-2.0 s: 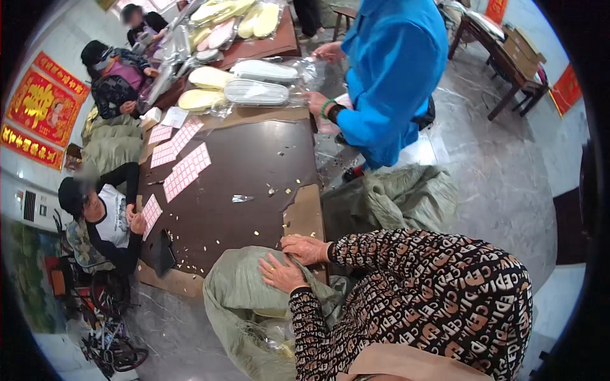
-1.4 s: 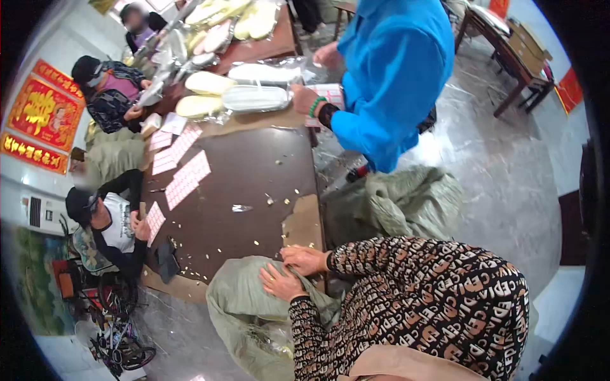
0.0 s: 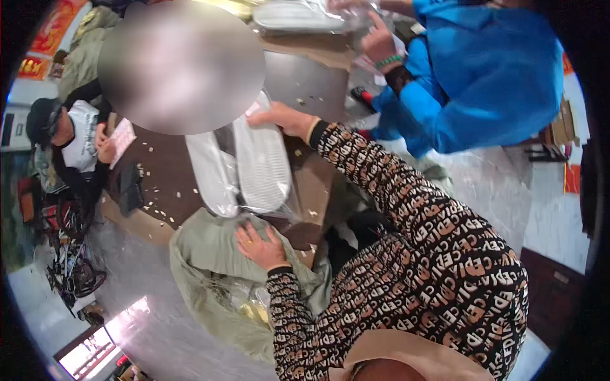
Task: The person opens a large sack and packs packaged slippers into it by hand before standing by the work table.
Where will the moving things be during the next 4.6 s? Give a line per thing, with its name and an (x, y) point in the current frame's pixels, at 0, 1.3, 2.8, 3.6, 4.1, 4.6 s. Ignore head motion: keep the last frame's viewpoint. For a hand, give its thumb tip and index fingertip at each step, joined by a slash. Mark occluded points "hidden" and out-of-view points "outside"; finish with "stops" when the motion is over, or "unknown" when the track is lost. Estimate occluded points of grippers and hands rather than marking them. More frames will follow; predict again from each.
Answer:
limp green woven sack with frayed rim: (427, 173) (399, 192) (390, 207) (415, 215) (430, 216) (480, 222)
bagged pair of white slippers: (243, 164) (433, 192) hidden hidden hidden hidden
left hand: (268, 225)/(248, 221) (380, 192)/(368, 194) (380, 221)/(364, 204) (519, 243)/(524, 210) (413, 224)/(413, 222) (376, 247)/(370, 220)
right hand: (251, 120)/(244, 117) (454, 212)/(453, 200) (422, 214)/(433, 207) (465, 227)/(463, 224) (466, 220)/(466, 217) (518, 216)/(521, 205)

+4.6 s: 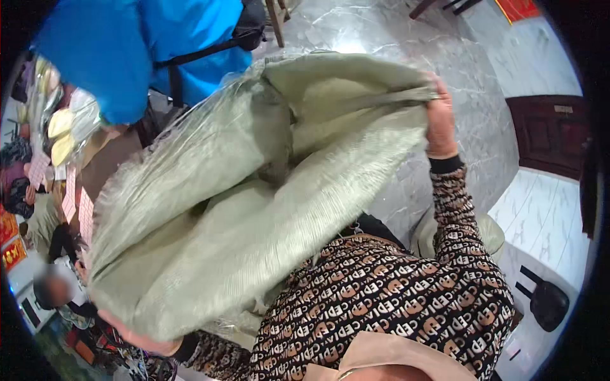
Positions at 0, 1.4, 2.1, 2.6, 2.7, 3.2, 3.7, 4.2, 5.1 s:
large green woven sack with slippers: (234, 329) (234, 329) (234, 329) (229, 304) (230, 301) (227, 326) (230, 342) (231, 337) (215, 327)
limp green woven sack with frayed rim: (257, 190) (325, 152) (272, 142) stops
bagged pair of white slippers: (86, 112) (86, 112) (176, 276) (180, 254) (179, 252) (212, 279) (204, 327) (226, 315) hidden
left hand: (138, 292)/(145, 265) (283, 220)/(294, 213) (228, 323)/(226, 322) (240, 327)/(237, 332) (242, 326)/(239, 330) (235, 379)/(230, 374) outside outside outside/(230, 380)
right hand: (423, 88)/(416, 69) (410, 118)/(416, 104) (166, 298)/(141, 293) (173, 296)/(159, 293) (171, 297)/(159, 295) (190, 332)/(183, 335) (207, 341)/(204, 346) (223, 320)/(218, 326) (206, 319)/(202, 315)

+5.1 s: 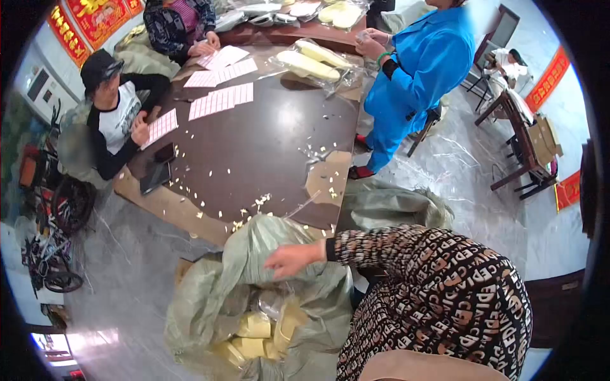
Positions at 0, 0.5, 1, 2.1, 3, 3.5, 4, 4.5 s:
large green woven sack with slippers: (262, 305) (274, 282) (248, 276) stops
left hand: outside (267, 262)/(247, 259) (295, 218)/(274, 212) stops
right hand: (273, 287)/(267, 279) (314, 193)/(309, 169) (318, 185)/(311, 172) (316, 189)/(313, 173) (316, 188)/(313, 172) (316, 189)/(314, 172) (295, 78)/(295, 83) (297, 48)/(285, 67)

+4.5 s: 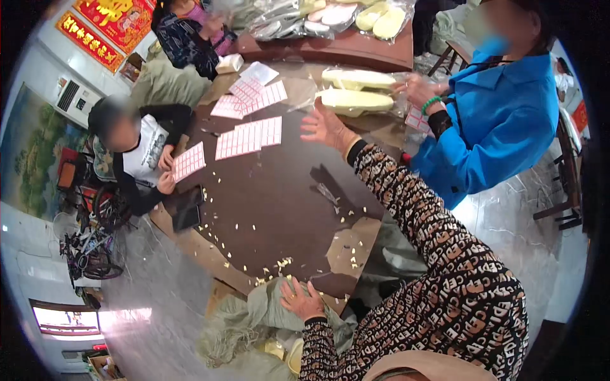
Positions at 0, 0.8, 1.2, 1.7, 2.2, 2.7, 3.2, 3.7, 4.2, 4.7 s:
right hand: (317, 97)/(310, 110) (319, 208)/(321, 204) (319, 211)/(322, 209) stops

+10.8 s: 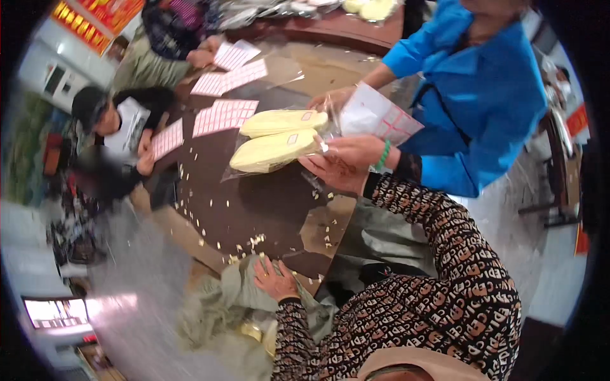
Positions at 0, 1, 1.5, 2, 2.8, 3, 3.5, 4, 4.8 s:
large green woven sack with slippers: (243, 314) (243, 314) (243, 314) (230, 379) (235, 370) (234, 368) (246, 364) (256, 340) (247, 316)
bagged pair of yellow slippers: (278, 140) (242, 222) (215, 260) (258, 355) (230, 361) (233, 358) (233, 358) (233, 358) hidden
left hand: (280, 263)/(265, 257) (271, 322)/(266, 322) (250, 333)/(231, 337) outside outside outside outside (203, 366)/(194, 373) (289, 269)/(271, 267)
right hand: (318, 170)/(302, 160) (275, 224)/(251, 220) (257, 252)/(243, 248) (282, 347)/(282, 342) (243, 359)/(246, 351) (281, 370)/(260, 359) outside (335, 379)/(338, 379) (318, 228)/(322, 210)

